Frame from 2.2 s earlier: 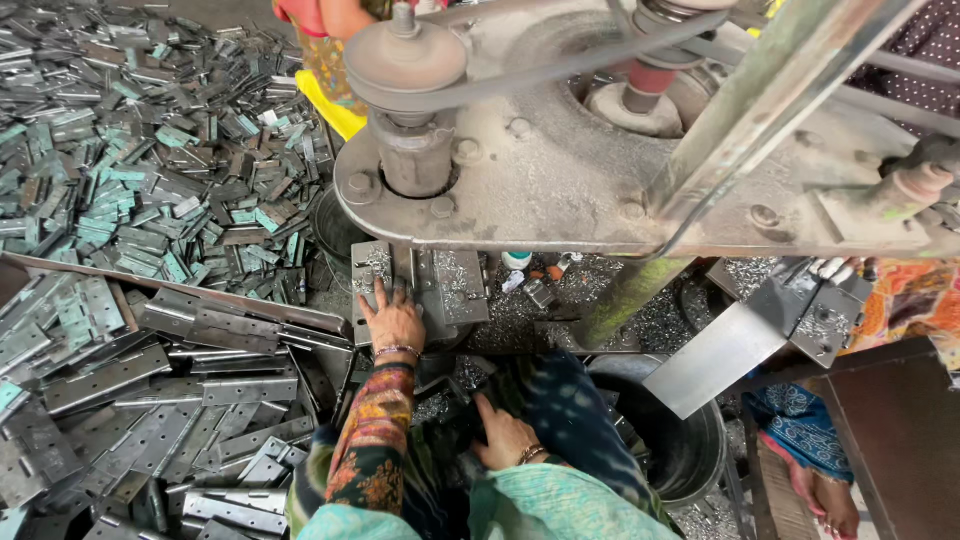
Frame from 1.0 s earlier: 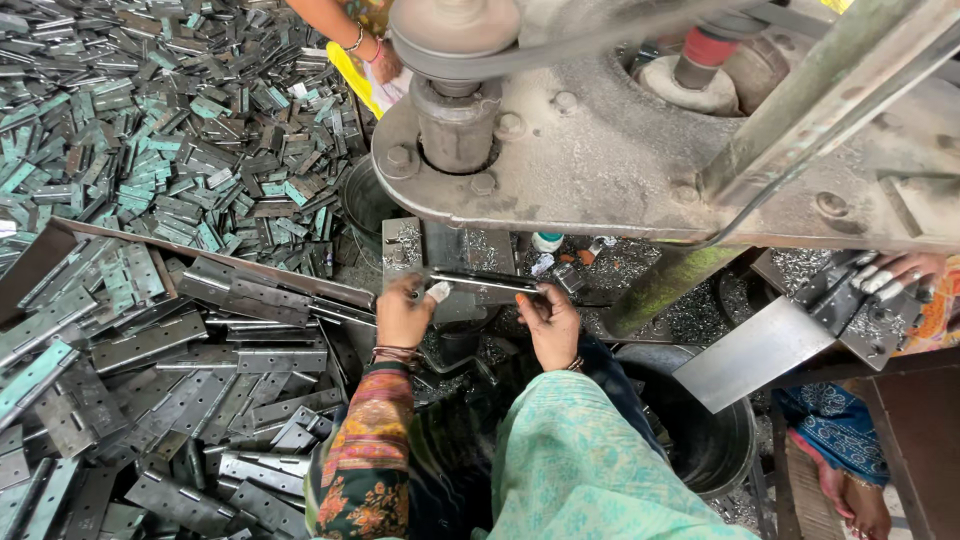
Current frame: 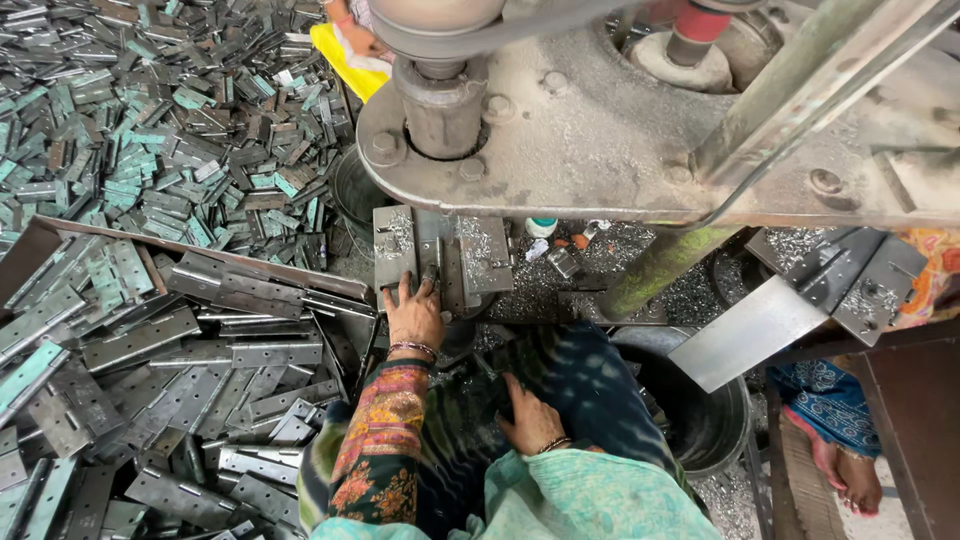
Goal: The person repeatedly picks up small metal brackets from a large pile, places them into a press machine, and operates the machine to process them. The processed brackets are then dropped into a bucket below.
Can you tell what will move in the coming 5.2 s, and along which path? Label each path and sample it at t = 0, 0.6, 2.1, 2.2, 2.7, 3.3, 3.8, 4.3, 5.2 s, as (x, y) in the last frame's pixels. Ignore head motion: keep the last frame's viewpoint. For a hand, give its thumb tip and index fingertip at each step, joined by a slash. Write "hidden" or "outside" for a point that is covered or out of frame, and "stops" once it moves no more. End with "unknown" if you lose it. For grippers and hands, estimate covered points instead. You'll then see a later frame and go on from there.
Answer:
steel hinge with holes: (438, 261) (441, 255) (440, 245) (433, 237) (446, 222) (430, 220) stops
left hand: (432, 312)/(437, 297) (433, 306)/(433, 292) (442, 296)/(438, 282) (434, 279)/(427, 269) (451, 277)/(436, 254) (317, 426)/(290, 415) (321, 422)/(301, 401) (309, 347)/(311, 331) (312, 347)/(317, 329)
right hand: (499, 421)/(509, 372) (496, 413)/(508, 371) (504, 425)/(508, 369) (498, 420)/(501, 369) (504, 413)/(512, 367) (518, 390)/(498, 357) (513, 391)/(496, 357) (516, 396)/(502, 358) (505, 399)/(495, 357)

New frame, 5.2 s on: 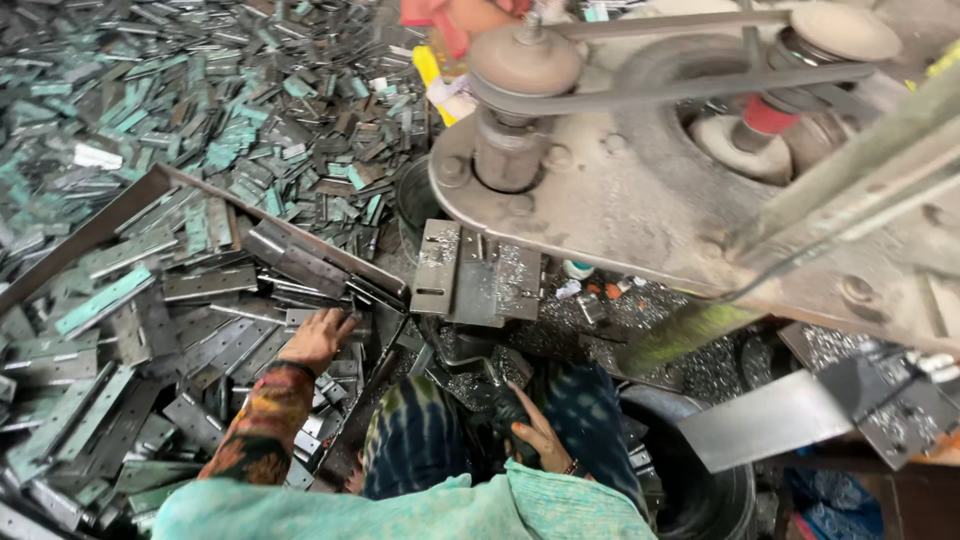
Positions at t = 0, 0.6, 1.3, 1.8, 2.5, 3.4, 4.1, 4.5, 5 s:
steel hinge with holes: (327, 321) (476, 285) (483, 275) (484, 275) (482, 270) (483, 262) (481, 259) (481, 295) (475, 305)
bent machine lever with black grip: (509, 407) (512, 405) (507, 411) (505, 421) (504, 419) (503, 412) (500, 409) (502, 398) (516, 387)
left hand: (348, 331)/(356, 316) (501, 338)/(480, 302) (476, 332)/(487, 306) (482, 318)/(487, 305) (477, 306)/(471, 302) (476, 302)/(470, 293) (477, 290)/(471, 276) (474, 330)/(470, 329) (469, 316)/(464, 305)
right hand: (514, 423)/(513, 381) (523, 423)/(516, 386) (505, 441)/(523, 388) (500, 447)/(516, 403) (501, 446)/(518, 404) (502, 445)/(517, 396) (502, 441)/(518, 392) (504, 426)/(520, 379) (506, 394)/(526, 360)

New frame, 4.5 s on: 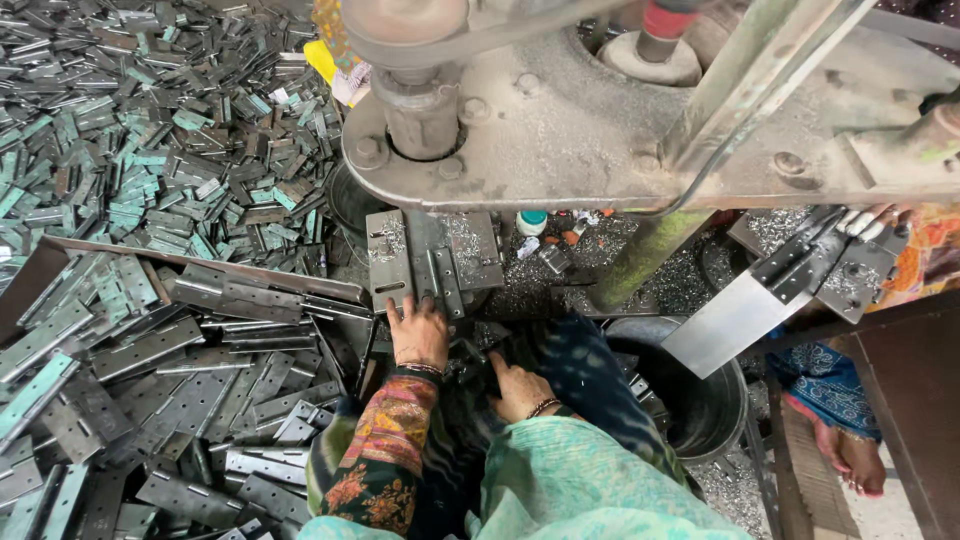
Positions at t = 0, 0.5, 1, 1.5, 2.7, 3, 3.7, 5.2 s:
steel hinge with holes: (438, 282) (433, 291) (460, 271) (438, 286) (430, 259) (430, 248) (430, 244) (417, 231)
bent machine lever with black grip: (483, 375) (493, 360) (483, 360) (473, 356) (492, 399) (487, 385) (489, 388) (502, 379)
left hand: (440, 317)/(436, 318) (430, 304)/(422, 294) (408, 284)/(393, 264) (448, 335)/(429, 295) (429, 293)/(427, 288) (430, 278)/(430, 271) (431, 289)/(426, 268) (269, 380)/(253, 358)
right hand: (491, 401)/(496, 352) (486, 369)/(497, 332) (495, 300)/(498, 282) (471, 362)/(466, 326) (496, 420)/(499, 372) (499, 420)/(499, 366) (497, 413)/(500, 362) (507, 398)/(496, 359)

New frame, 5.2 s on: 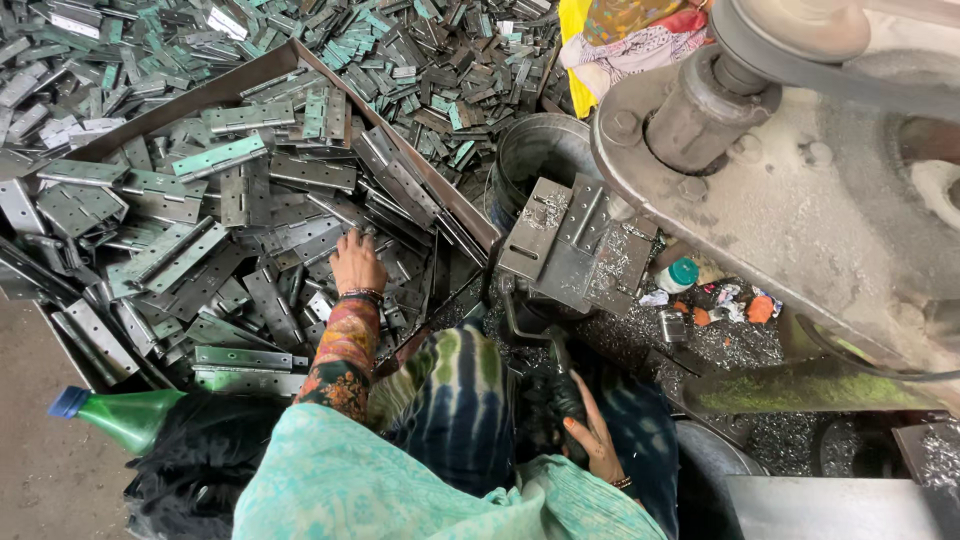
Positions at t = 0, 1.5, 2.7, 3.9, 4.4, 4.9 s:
steel hinge with holes: hidden (335, 255) (563, 275) (566, 259) (567, 247) (565, 246)
bent machine lever with black grip: (569, 396) (573, 399) (558, 392) (535, 401) (540, 401) (542, 397)
left hand: (371, 260)/(369, 234) (335, 274)/(346, 262) (546, 324)/(549, 287) (542, 306)/(545, 277) (549, 277)/(550, 260) (544, 285)/(544, 269)
right hand: (568, 418)/(573, 375) (573, 417)/(577, 374) (557, 420)/(567, 375) (526, 424)/(557, 388) (528, 420)/(559, 382) (533, 419)/(564, 378)

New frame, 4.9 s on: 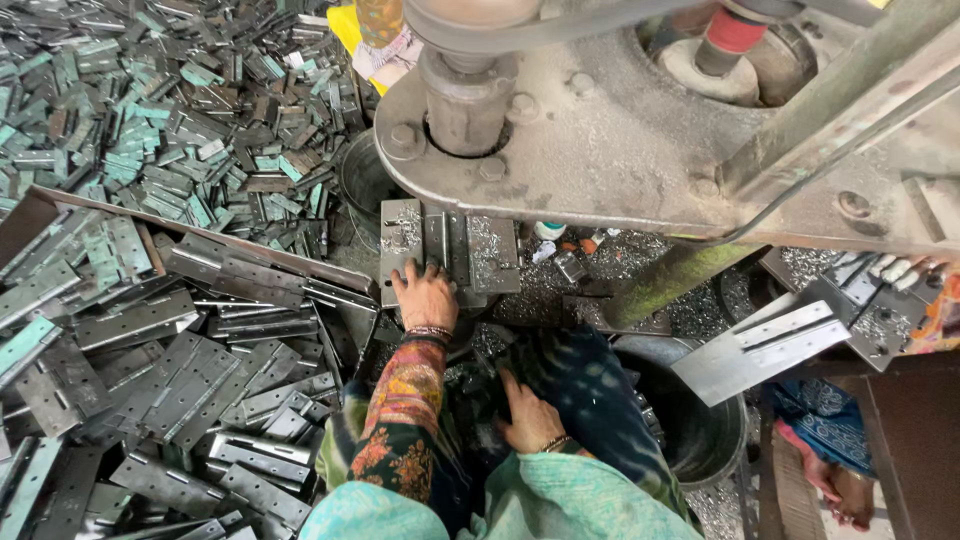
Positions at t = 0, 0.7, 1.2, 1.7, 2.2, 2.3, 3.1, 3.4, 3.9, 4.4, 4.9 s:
steel hinge with holes: (446, 246) (447, 236) (447, 222) (446, 254) (445, 274) (443, 281) (450, 266) (451, 265) (446, 256) stops
bent machine lever with black grip: (495, 391) (492, 387) (494, 386) (488, 383) (494, 373) (499, 370) (484, 372) (494, 368) (496, 389) (496, 386) (485, 374)
left hand: (445, 291)/(439, 276) (444, 277)/(439, 258) (440, 254)/(435, 236) (445, 312)/(436, 293) (448, 298)/(447, 280) (444, 292)/(439, 279) (453, 316)/(435, 273) (442, 298)/(442, 290) (447, 306)/(440, 283) (447, 302)/(437, 288) (445, 302)/(434, 288)
right hand: (497, 415)/(505, 364) (496, 417)/(504, 363) (497, 415)/(507, 371) (495, 412)/(502, 355) (491, 401)/(502, 351) (490, 383)/(503, 337) (472, 331)/(463, 293) (493, 390)/(496, 343) (499, 413)/(509, 362) (497, 412)/(507, 358) (495, 400)/(504, 348)

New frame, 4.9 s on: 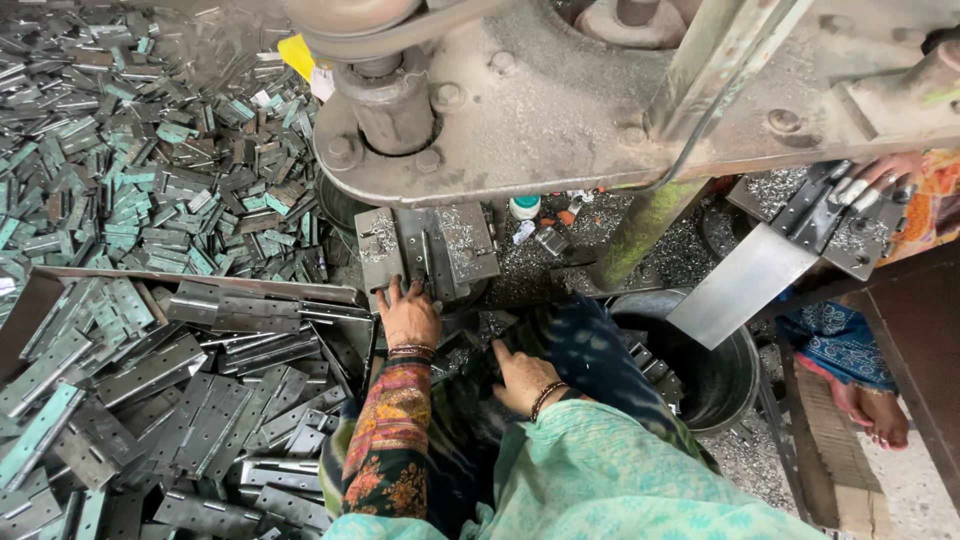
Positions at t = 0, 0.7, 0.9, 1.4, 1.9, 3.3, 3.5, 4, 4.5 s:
steel hinge with holes: (427, 260) (426, 246) (421, 245) (423, 240) (421, 240) (394, 230) stops
steel hinge with holes: hidden hidden hidden hidden hidden hidden hidden (265, 365) (256, 326)
bent machine lever with black grip: (487, 368) (494, 363) (498, 377) (495, 370) (498, 382) (508, 371) (509, 371) (509, 375) (504, 380)
left hand: (437, 306)/(425, 294) (432, 290)/(427, 283) (433, 283)/(426, 277) (431, 276)/(425, 271) (431, 289)/(428, 278) (285, 401)/(265, 385) (291, 397)/(271, 376) (278, 386)/(270, 353) (282, 336)/(252, 316)
right hand: (500, 391)/(501, 339) (507, 394)/(507, 345) (503, 398)/(505, 348) (508, 405)/(507, 354) (504, 400)/(505, 353) (513, 392)/(502, 351) (512, 392)/(501, 350) (514, 396)/(505, 353) (505, 401)/(497, 358)

